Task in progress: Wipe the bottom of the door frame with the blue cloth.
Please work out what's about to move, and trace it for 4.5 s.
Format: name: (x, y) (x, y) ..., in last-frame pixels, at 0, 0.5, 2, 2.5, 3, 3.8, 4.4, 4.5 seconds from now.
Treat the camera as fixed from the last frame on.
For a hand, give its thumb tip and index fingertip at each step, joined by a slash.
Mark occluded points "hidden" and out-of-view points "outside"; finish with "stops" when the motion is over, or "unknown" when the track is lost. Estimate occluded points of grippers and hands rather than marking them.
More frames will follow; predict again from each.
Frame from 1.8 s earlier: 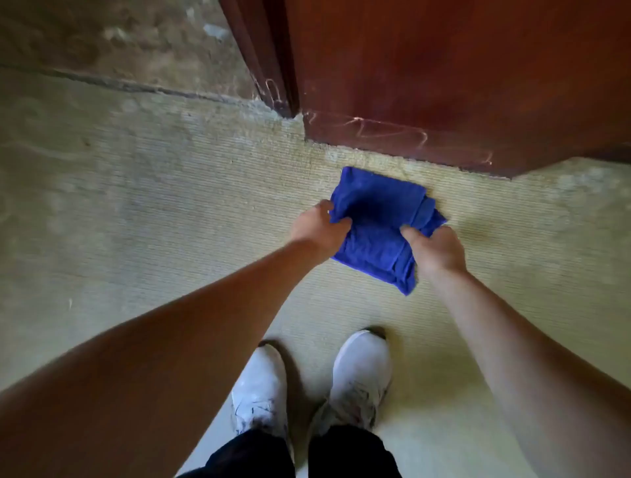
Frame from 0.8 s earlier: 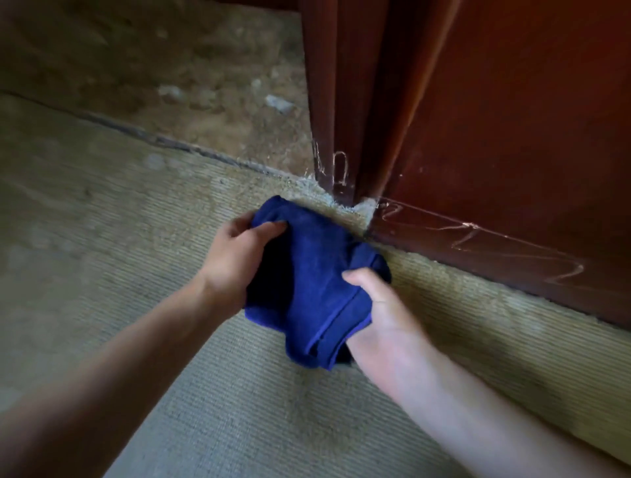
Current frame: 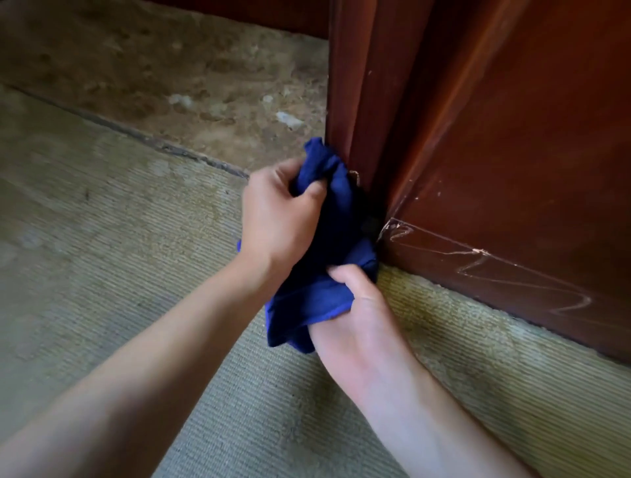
blue cloth: (325, 251) (321, 267) (346, 292) (375, 280) (384, 267) (398, 308) (444, 282) (458, 274)
left hand: (321, 184)/(322, 190) (318, 205)/(324, 204) (366, 245)/(362, 222) (362, 241)/(378, 190) (364, 228)/(385, 173) (368, 271)/(352, 270) (415, 233)/(418, 225) (419, 222)/(419, 208)
right hand: (320, 268)/(302, 259) (325, 276)/(305, 259) (360, 295)/(344, 281) (385, 289)/(367, 271) (393, 277)/(373, 263) (431, 285)/(419, 279) (502, 263)/(493, 258) (523, 259)/(526, 255)

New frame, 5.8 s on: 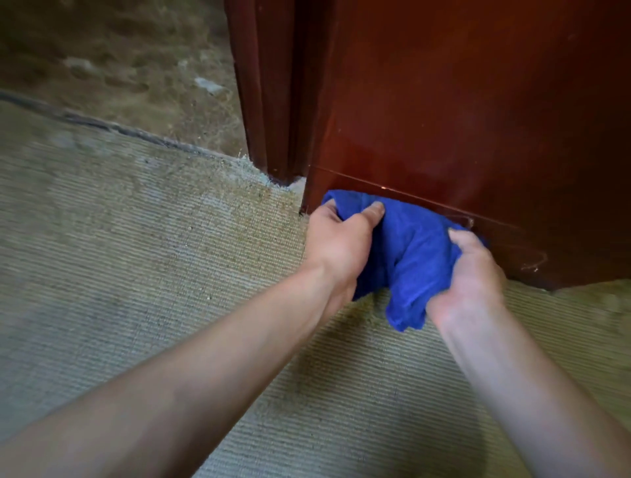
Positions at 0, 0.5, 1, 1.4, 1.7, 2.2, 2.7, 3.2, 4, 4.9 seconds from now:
blue cloth: (407, 248) (429, 247) (417, 246) (411, 255) (337, 239) (419, 275) (518, 271) (526, 259) (534, 304) (606, 283)
left hand: (376, 210)/(375, 212) (394, 204)/(396, 223) (380, 202)/(390, 205) (378, 214)/(383, 210) (302, 193)/(310, 192) (412, 246)/(409, 243) (490, 237)/(477, 236) (506, 224)/(494, 212) (519, 273)/(514, 274) (559, 249)/(564, 238)
right hand: (433, 222)/(432, 218) (459, 223)/(456, 218) (460, 217)/(450, 216) (454, 220)/(445, 221) (376, 214)/(373, 212) (460, 248)/(445, 249) (580, 257)/(603, 254) (587, 248)/(589, 241) (580, 287)/(561, 285) outside

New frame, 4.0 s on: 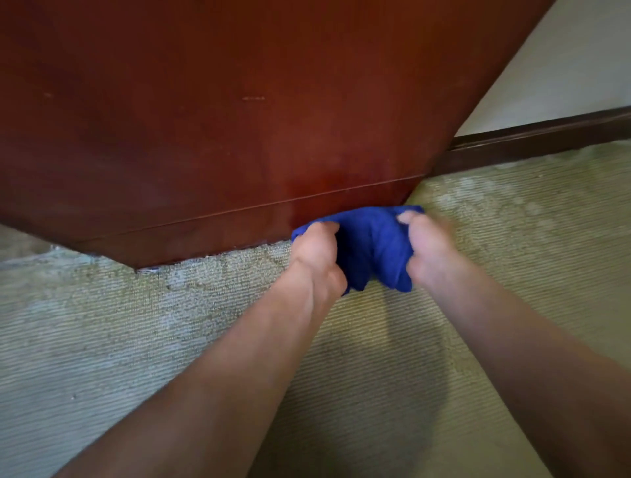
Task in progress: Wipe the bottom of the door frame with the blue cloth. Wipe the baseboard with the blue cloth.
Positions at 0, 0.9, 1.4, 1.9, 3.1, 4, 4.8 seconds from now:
blue cloth: (367, 242) (365, 213) (373, 232) (438, 263) (426, 240) (408, 236) (417, 234)
left hand: (334, 227)/(339, 227) (313, 206)/(300, 199) (317, 223)/(306, 222) (391, 245)/(360, 242) (427, 231)/(400, 231) (393, 235)/(385, 242) (396, 234)/(401, 237)
right hand: (389, 212)/(391, 212) (399, 180)/(411, 171) (400, 212)/(403, 207) (451, 212)/(468, 215) (421, 200)/(419, 194) (414, 186)/(418, 192) (418, 187)/(440, 188)

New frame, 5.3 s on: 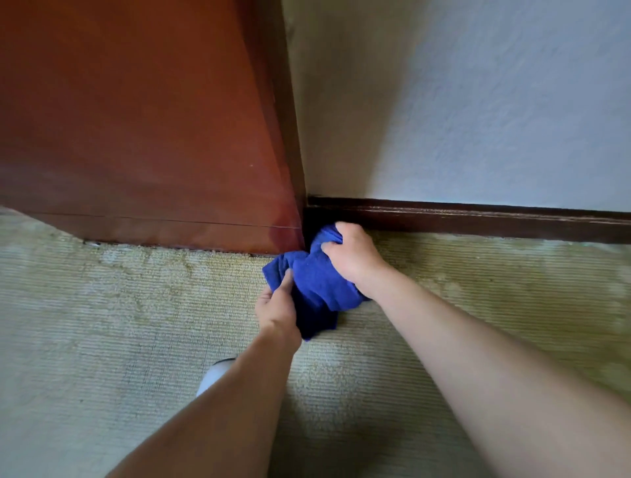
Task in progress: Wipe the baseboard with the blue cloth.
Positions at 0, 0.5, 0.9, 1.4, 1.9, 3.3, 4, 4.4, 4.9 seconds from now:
blue cloth: (314, 280) (373, 299) (396, 288) (360, 254) (364, 247) (418, 239) (377, 245) (359, 241) (357, 260)
left hand: (296, 271)/(300, 278) (350, 270)/(334, 267) (353, 267)/(347, 261) (346, 233)/(332, 225) (334, 228)/(315, 220) (395, 229)/(387, 222) (355, 239)/(374, 240) (345, 230)/(336, 234) (333, 240)/(334, 233)
right hand: (330, 243)/(337, 245) (422, 274)/(416, 258) (435, 259)/(444, 253) (365, 237)/(368, 234) (376, 231)/(386, 228) (444, 216)/(457, 220) (406, 211)/(419, 220) (403, 210)/(416, 215) (378, 221)/(388, 232)

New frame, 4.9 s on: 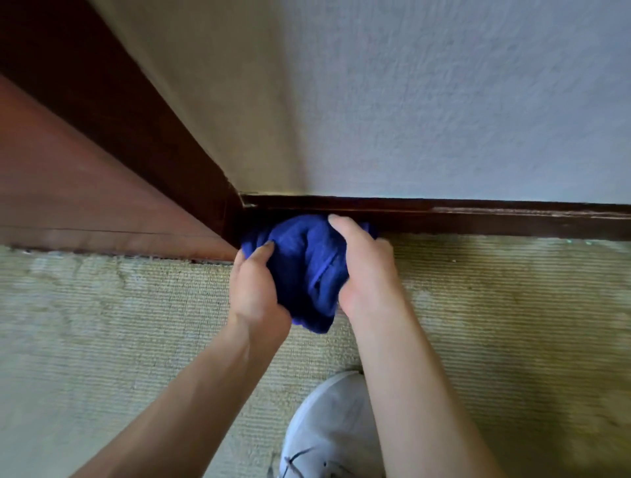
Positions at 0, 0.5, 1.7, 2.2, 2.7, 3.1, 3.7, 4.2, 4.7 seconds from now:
blue cloth: (308, 266) (403, 259) (460, 246) (504, 296) (513, 249) (464, 248) (453, 260) (508, 247) (543, 240)
left hand: (278, 243)/(279, 234) (370, 239)/(366, 226) (436, 214)/(419, 218) (445, 252)/(450, 251) (448, 218)/(441, 218) (414, 204)/(397, 209) (401, 226)/(395, 219) (451, 217)/(452, 214) (500, 216)/(494, 211)
right hand: (330, 219)/(348, 230) (437, 227)/(453, 223) (533, 206)/(542, 212) (562, 277)/(547, 265) (577, 221)/(587, 221) (518, 229)/(509, 226) (515, 230)/(509, 227) (557, 221)/(570, 221) (599, 215)/(609, 215)

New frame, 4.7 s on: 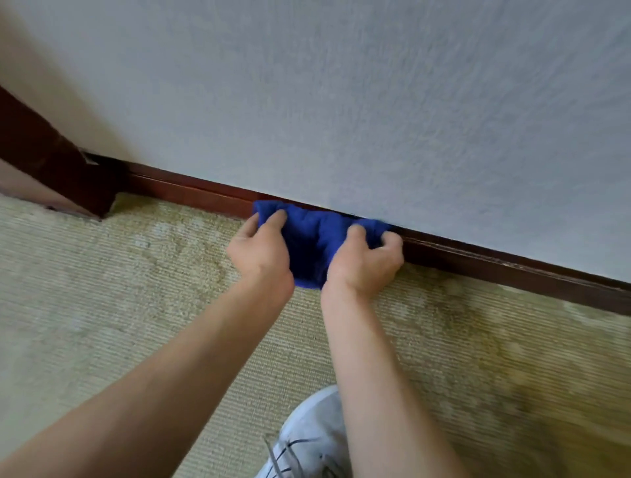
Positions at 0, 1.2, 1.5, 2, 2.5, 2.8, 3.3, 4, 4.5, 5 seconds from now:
blue cloth: (314, 239) (358, 265) (360, 268) (320, 263) (384, 297) (403, 318) (471, 330) (522, 308) (556, 308) (580, 321)
left hand: (287, 214)/(280, 208) (334, 246)/(328, 234) (343, 251)/(341, 242) (289, 212)/(287, 206) (350, 240)/(353, 236) (368, 285)/(391, 296) (428, 274)/(408, 270) (466, 273)/(462, 270) (517, 275)/(516, 270) (557, 293)/(535, 285)
right hand: (357, 227)/(364, 229) (400, 239)/(404, 238) (412, 242)/(419, 242) (354, 265)/(362, 258) (444, 262)/(455, 262) (461, 283)/(466, 271) (531, 326)/(535, 319) (574, 286)/(572, 284) (595, 290)/(604, 288) (606, 299)/(610, 297)

